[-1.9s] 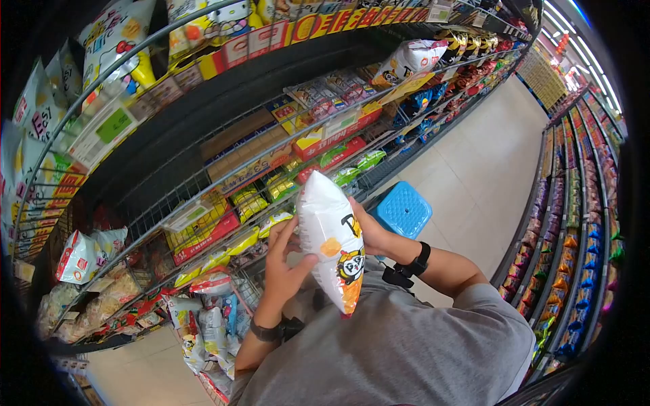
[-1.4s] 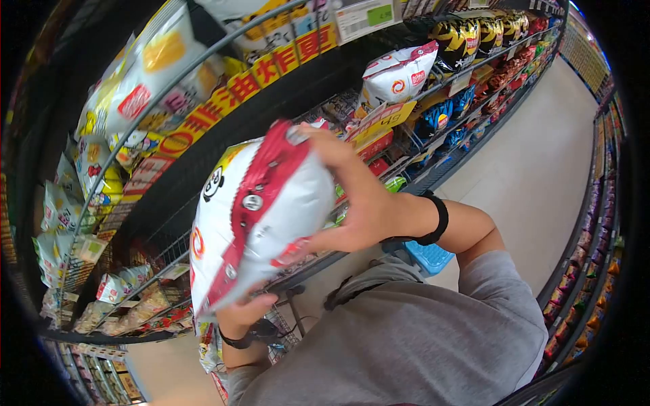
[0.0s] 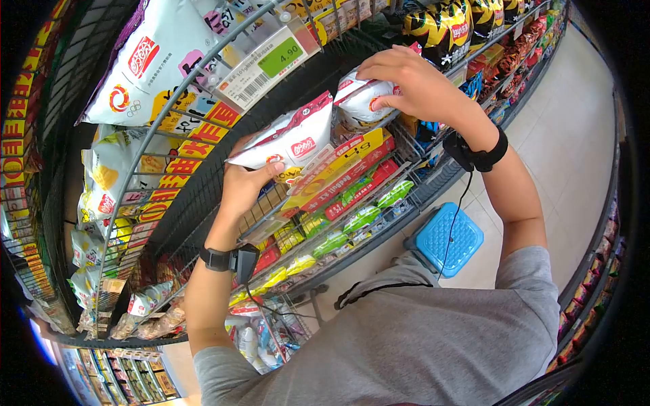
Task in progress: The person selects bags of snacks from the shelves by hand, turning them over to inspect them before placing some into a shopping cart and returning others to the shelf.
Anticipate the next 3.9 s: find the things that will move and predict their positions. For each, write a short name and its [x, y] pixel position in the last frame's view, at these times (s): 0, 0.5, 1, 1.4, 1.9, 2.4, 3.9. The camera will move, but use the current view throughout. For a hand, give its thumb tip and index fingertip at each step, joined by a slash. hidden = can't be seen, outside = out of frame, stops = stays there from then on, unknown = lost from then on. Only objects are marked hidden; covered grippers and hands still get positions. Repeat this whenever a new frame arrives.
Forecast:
white panda snack bag with maroon trim: [288, 144] [267, 147] [292, 143] [302, 148] stops
blue and white Hello Kitty snack bag: hidden hidden hidden hidden hidden [263, 355] [233, 356]
left hand: [284, 165]/[267, 139] [258, 174]/[239, 150] [291, 173]/[269, 139] [246, 207]/[229, 181] [304, 330]/[307, 330] [290, 358]/[290, 356] [238, 361]/[240, 358]
right hand: [380, 103]/[366, 77] [380, 98]/[366, 70] [375, 101]/[362, 76] [383, 157]/[375, 148] [298, 325]/[288, 324] [283, 346]/[283, 344] [263, 339]/[268, 338]

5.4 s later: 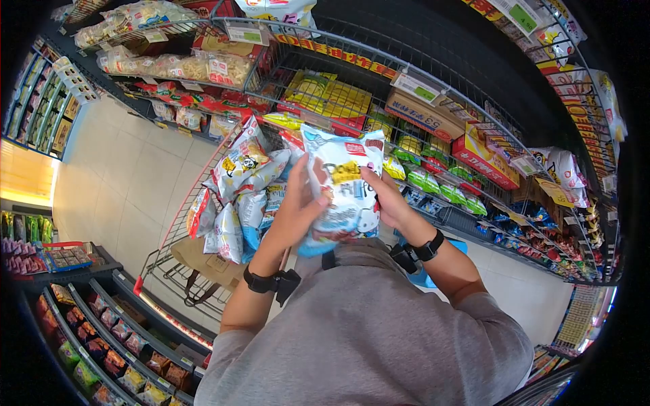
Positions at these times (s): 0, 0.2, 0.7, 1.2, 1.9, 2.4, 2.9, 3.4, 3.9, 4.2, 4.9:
blue and white Hello Kitty snack bag: [342, 189] [332, 185] [289, 213] [316, 183] [313, 81] [303, 63] stops
white panda snack bag with red trim: [240, 162] [240, 162] [240, 162] [240, 162] [240, 162] [240, 162] [229, 165] [231, 169] [315, 173] [432, 202] [510, 222]
left hand: [331, 201]/[308, 156] [314, 190]/[300, 168] [273, 202]/[298, 196] [300, 188]/[296, 179] [300, 69]/[288, 54] [282, 183]/[281, 175] [257, 241]/[259, 238] unknown
right hand: [362, 172]/[350, 165] [348, 191]/[349, 163] [336, 249]/[320, 236] [342, 215]/[344, 181] [331, 77]/[333, 74] [322, 142]/[317, 138] [261, 165]/[272, 154] [264, 165]/[267, 165] [355, 181]/[355, 182] [444, 218]/[444, 217] [505, 240]/[504, 239]

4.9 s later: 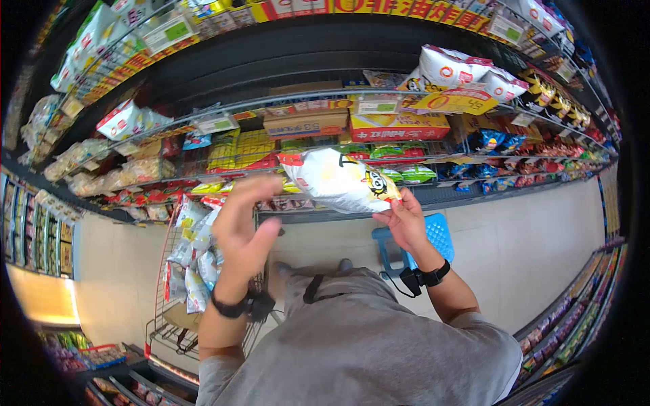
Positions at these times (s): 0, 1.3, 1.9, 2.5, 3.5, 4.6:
white panda snack bag with red trim: [341, 182] [310, 245] [256, 207] [208, 159] [184, 169] [195, 168]
white panda snack bag with red trim: [132, 122] [132, 122] [132, 122] [132, 122] [137, 116] [145, 112]
left hand: [277, 221]/[267, 188] [228, 210]/[244, 194] unknown
right hand: [395, 199]/[395, 198] [337, 223]/[312, 204] [265, 193]/[265, 174] [202, 177]/[211, 157] [171, 169]/[183, 133] [174, 168]/[192, 131]

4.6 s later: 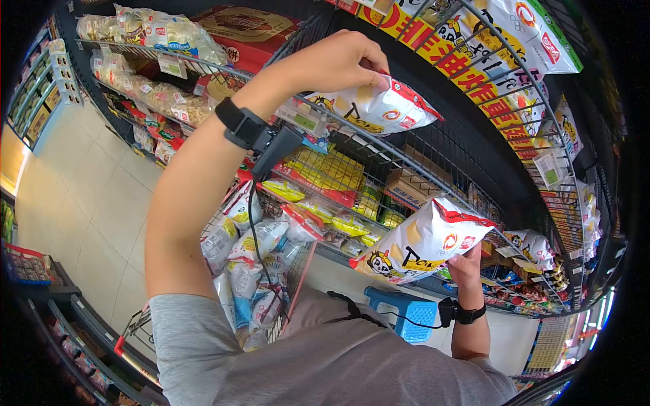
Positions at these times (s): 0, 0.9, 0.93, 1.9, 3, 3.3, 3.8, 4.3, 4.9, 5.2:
white panda snack bag with red trim: [427, 244] [427, 244] [427, 244] [448, 159] [412, 132] [416, 136] stops
white panda snack bag with red trim: [382, 108] [380, 105] [380, 105] [382, 102] [344, 95] stops
left hand: [382, 86]/[378, 78] [409, 84]/[402, 80] [409, 83]/[401, 80] [369, 101]/[383, 82] [344, 97]/[362, 79] [360, 110]/[375, 84] [295, 308]/[297, 304] [292, 327]/[290, 323] [262, 298]/[254, 300] [259, 295]/[256, 295]
right hand: [452, 257]/[459, 217] [452, 256]/[458, 218] [452, 256]/[457, 217] [471, 181]/[493, 167] [450, 153]/[447, 136] [455, 161]/[460, 137] [377, 282]/[373, 280] [363, 295]/[365, 295] [348, 304]/[351, 304] [347, 307]/[351, 307]

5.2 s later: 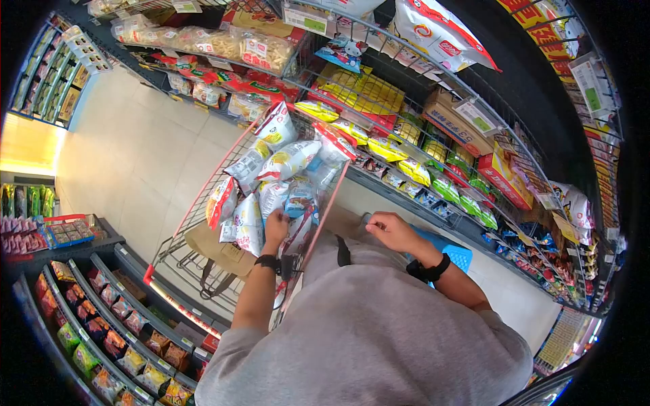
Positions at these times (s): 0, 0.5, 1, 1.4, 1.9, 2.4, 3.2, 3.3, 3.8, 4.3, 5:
blue and white Hello Kitty snack bag: [301, 199] [397, 196] [456, 221] [469, 219] [436, 221] [434, 196] [396, 106] [390, 101] [388, 91] [386, 83] [382, 73]
left hand: [287, 216]/[284, 216] [398, 244]/[395, 240] [492, 246]/[492, 240] [492, 240]/[484, 235] [429, 328]/[419, 320] [437, 207]/[419, 178] [391, 94]/[381, 79] [382, 86]/[376, 73] [362, 76]/[360, 66] [359, 172]/[361, 164] [323, 261]/[322, 253]
right hand: [368, 228]/[373, 229] [411, 195]/[391, 203] [464, 188]/[439, 196] [478, 187]/[457, 194] [447, 189]/[424, 198] [448, 195]/[440, 177] [408, 108]/[409, 106] [400, 103]/[408, 101] [387, 94]/[398, 82] [401, 81]/[410, 73] [393, 67]/[394, 71]

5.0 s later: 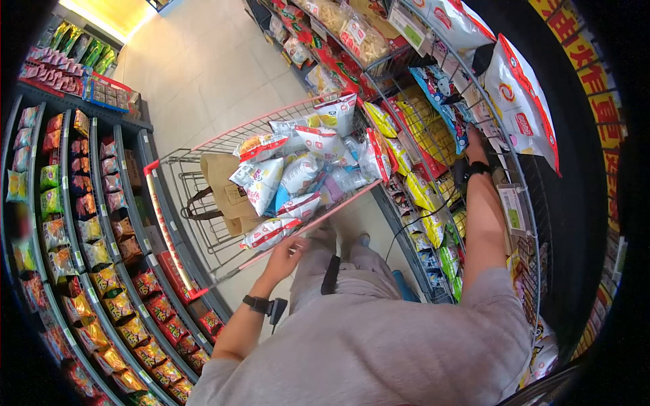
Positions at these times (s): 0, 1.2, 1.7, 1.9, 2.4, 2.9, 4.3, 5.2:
white panda snack bag with red trim: [270, 233] [281, 213] [379, 286] [409, 343] [432, 365] [436, 349] [580, 249] [567, 268]
left hand: [301, 250]/[305, 243] [246, 189]/[248, 189] [371, 289]/[392, 263] [417, 365]/[439, 352] [436, 386]/[465, 376] [440, 365]/[474, 342] [565, 239]/[602, 191] [458, 223]/[468, 217]
right hand: [470, 123]/[469, 127] [296, 235]/[298, 194] [415, 290]/[399, 268] [440, 319]/[425, 299] [456, 342]/[446, 326] [463, 333]/[453, 314] [557, 272]/[584, 257] [495, 331]/[501, 332]

